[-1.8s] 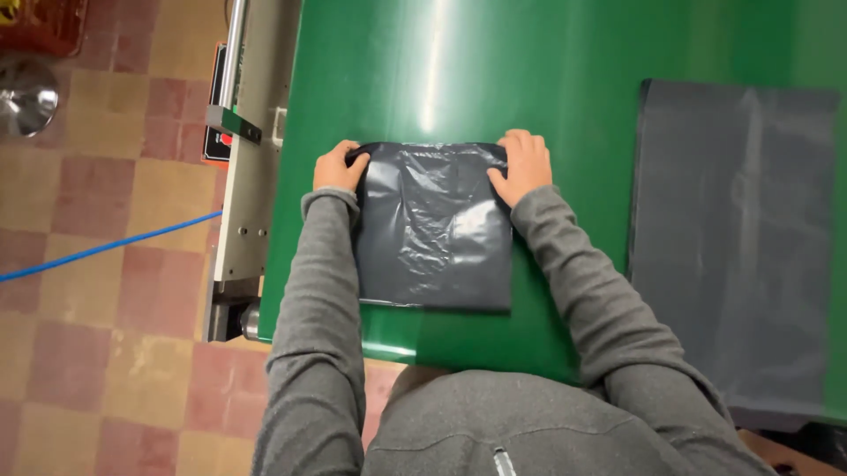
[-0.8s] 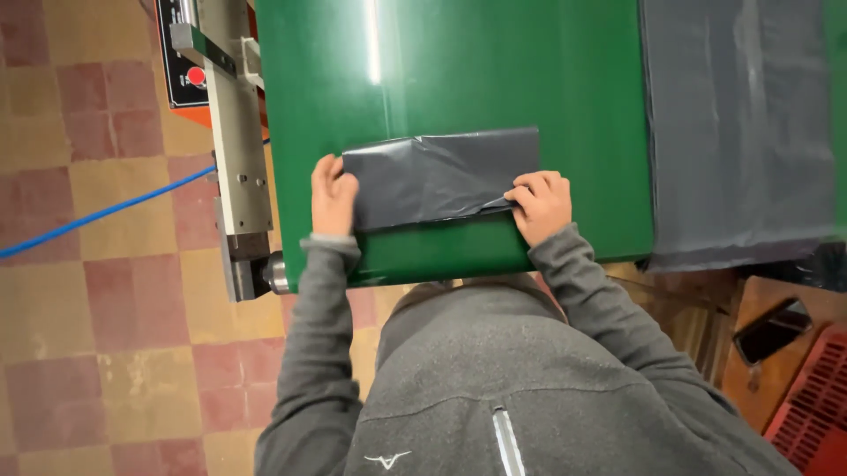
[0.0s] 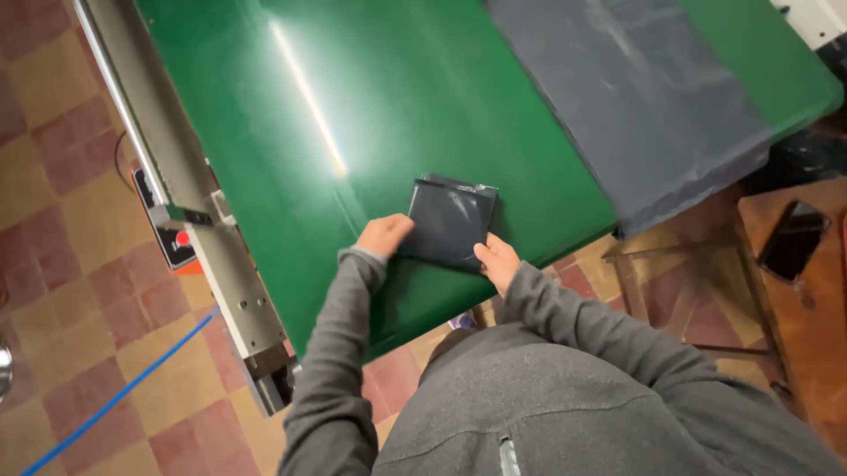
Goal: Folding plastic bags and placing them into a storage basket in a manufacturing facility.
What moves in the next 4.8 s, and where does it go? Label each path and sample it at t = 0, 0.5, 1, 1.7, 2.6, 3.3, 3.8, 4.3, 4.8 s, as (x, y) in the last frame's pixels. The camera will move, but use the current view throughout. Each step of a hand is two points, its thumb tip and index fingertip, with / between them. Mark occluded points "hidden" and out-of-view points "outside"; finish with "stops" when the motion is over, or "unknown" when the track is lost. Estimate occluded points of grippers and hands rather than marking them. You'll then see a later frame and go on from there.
dark gray plastic bag: (629, 93) (629, 93) (625, 85) (569, 76) (583, 97) (602, 108) (626, 122) (670, 97) (462, 194)
left hand: (402, 214)/(410, 227) (459, 203)/(429, 194) (650, 212)/(676, 190) (524, 11)/(519, 6) (481, 89)/(521, 75) (609, 156)/(598, 156) (617, 92)/(605, 96) (659, 88)/(646, 82) (436, 195)/(414, 196)
right hand: (473, 245)/(462, 232) (551, 258)/(537, 264) (688, 233)/(680, 205) outside (679, 29)/(678, 20) (629, 156)/(615, 123) (669, 130)/(655, 126) (681, 120)/(682, 114) (489, 211)/(489, 177)

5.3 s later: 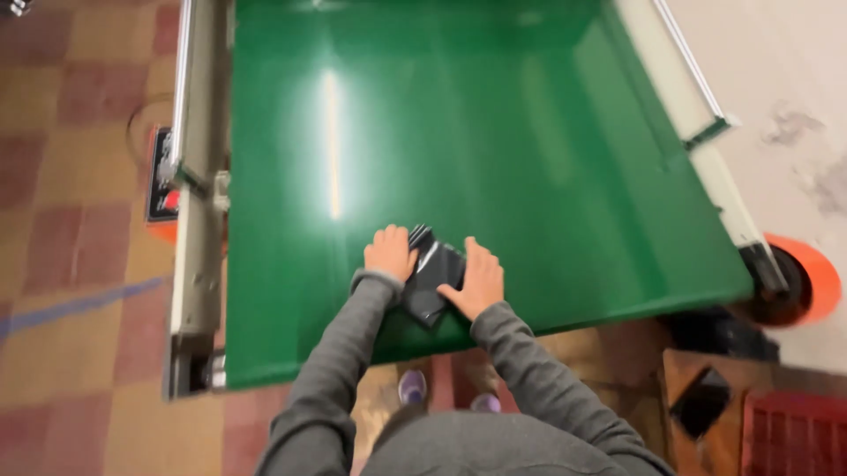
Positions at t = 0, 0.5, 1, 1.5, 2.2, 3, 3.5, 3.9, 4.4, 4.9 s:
dark gray plastic bag: (431, 275) (603, 377) outside outside outside hidden hidden hidden hidden hidden
dark gray plastic bag: hidden hidden hidden hidden hidden (710, 114) (710, 114) (765, 45) (721, 52) (643, 90)
left hand: (419, 255)/(406, 239) (629, 362)/(653, 351) outside outside outside (504, 358)/(510, 318) (532, 309)/(542, 280) (551, 301)/(557, 275) (544, 287)/(541, 282) (485, 151)/(478, 153)
right hand: (444, 285)/(480, 241) (611, 372)/(622, 348) outside outside outside (522, 354)/(556, 311) (598, 310)/(624, 265) (651, 293)/(649, 264) (658, 269)/(657, 260) (592, 150)/(596, 145)

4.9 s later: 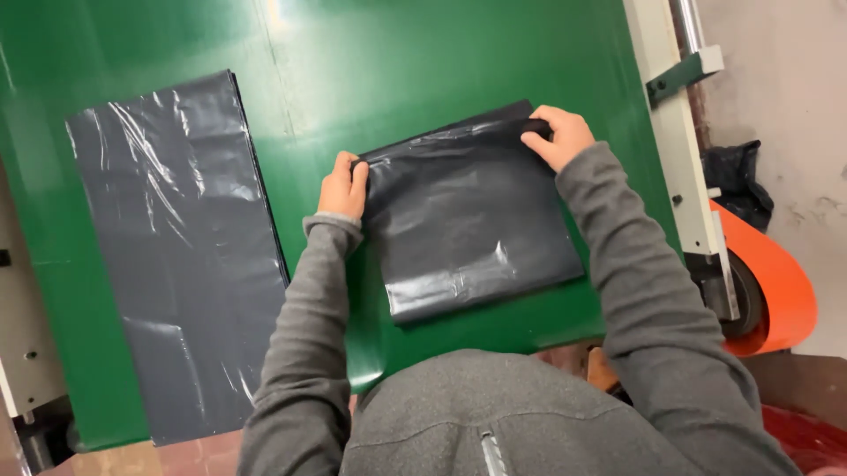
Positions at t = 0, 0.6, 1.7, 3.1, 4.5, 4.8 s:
dark gray plastic bag: (470, 214) (448, 215) (487, 305) (514, 261) stops
dark gray plastic bag: (179, 258) (179, 258) (179, 258) (202, 263) (293, 268) (278, 273)
left hand: (365, 164)/(359, 164) (434, 232)/(438, 208) (430, 325)/(430, 320) (257, 446)/(221, 398) (165, 222)/(146, 211) (136, 263)/(206, 257)
right hand: (524, 139)/(533, 128) (491, 144)/(486, 128) (480, 334)/(468, 303) (299, 427)/(257, 402) (284, 203)/(289, 188) (239, 253)/(227, 246)

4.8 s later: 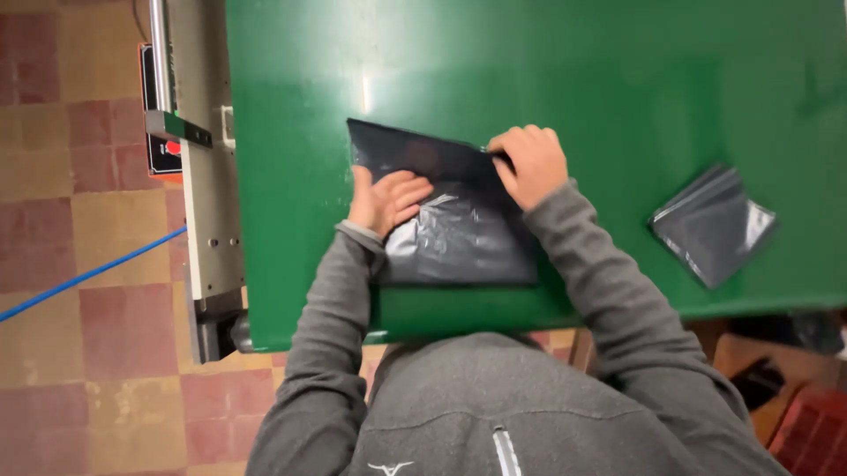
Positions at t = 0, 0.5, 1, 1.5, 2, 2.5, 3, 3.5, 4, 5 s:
dark gray plastic bag: (447, 212) (436, 253) (474, 267) (479, 246) (651, 270) (699, 217) (734, 228) outside outside hidden
left hand: (361, 165)/(414, 175) (355, 256)/(340, 228) (447, 281)/(446, 286) (453, 226)/(439, 225) (618, 254)/(616, 244) (690, 194)/(671, 186) (724, 205)/(719, 189) outside outside (635, 360)/(668, 329)
right hand: (494, 164)/(492, 153) (496, 290)/(488, 282) (449, 323)/(440, 305) (492, 269)/(487, 263) (660, 294)/(688, 283) (730, 235)/(774, 222) (742, 249)/(813, 234) outside outside (667, 386)/(718, 365)

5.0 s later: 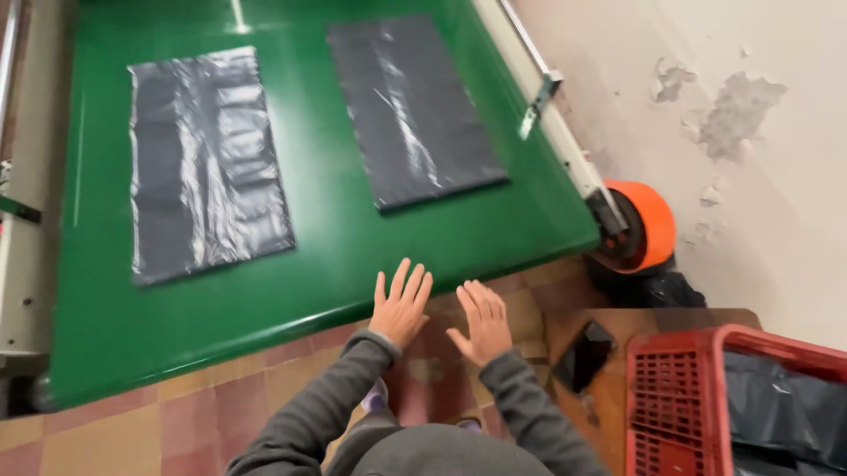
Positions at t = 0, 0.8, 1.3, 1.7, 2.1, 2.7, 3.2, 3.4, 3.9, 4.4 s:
dark gray plastic bag: (413, 111) (413, 173) (410, 181) (411, 174) (406, 179) (421, 192) (447, 206) (452, 203) stops
dark gray plastic bag: (208, 165) (208, 165) (208, 165) (208, 165) (208, 165) (208, 165) (208, 165) (208, 165) (208, 165) (84, 266)
left hand: (428, 319)/(430, 276) (385, 227)/(387, 222) (337, 145)/(329, 149) (372, 146)/(356, 136) (314, 183)/(358, 179) (382, 253)/(381, 248) (418, 183)/(419, 196) (430, 191)/(416, 194) (255, 277)/(244, 277) (175, 381)/(189, 391)
right hand: (452, 330)/(464, 288) (513, 212)/(511, 200) (431, 122)/(431, 106) (419, 137)/(418, 125) (446, 167)/(441, 159) (428, 240)/(414, 212) (467, 228)/(461, 224) (471, 216)/(461, 211) (361, 300)/(346, 272) (281, 339)/(258, 328)

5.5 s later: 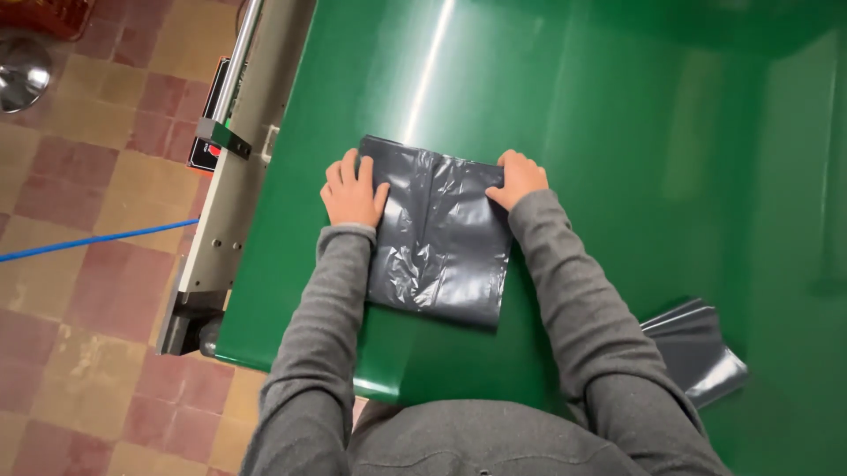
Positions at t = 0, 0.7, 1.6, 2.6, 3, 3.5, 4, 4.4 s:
dark gray plastic bag: (437, 234) (417, 271) (451, 309) (686, 361) (667, 343) (752, 455) outside outside
left hand: (391, 187)/(377, 166) (312, 219)/(354, 219) (404, 339)/(405, 338) (667, 341)/(662, 323) (670, 330)/(662, 312) outside outside outside
right hand: (489, 188)/(501, 160) (456, 326)/(448, 317) (408, 367)/(399, 352) (718, 403)/(772, 418) (700, 373)/(750, 381) outside outside outside

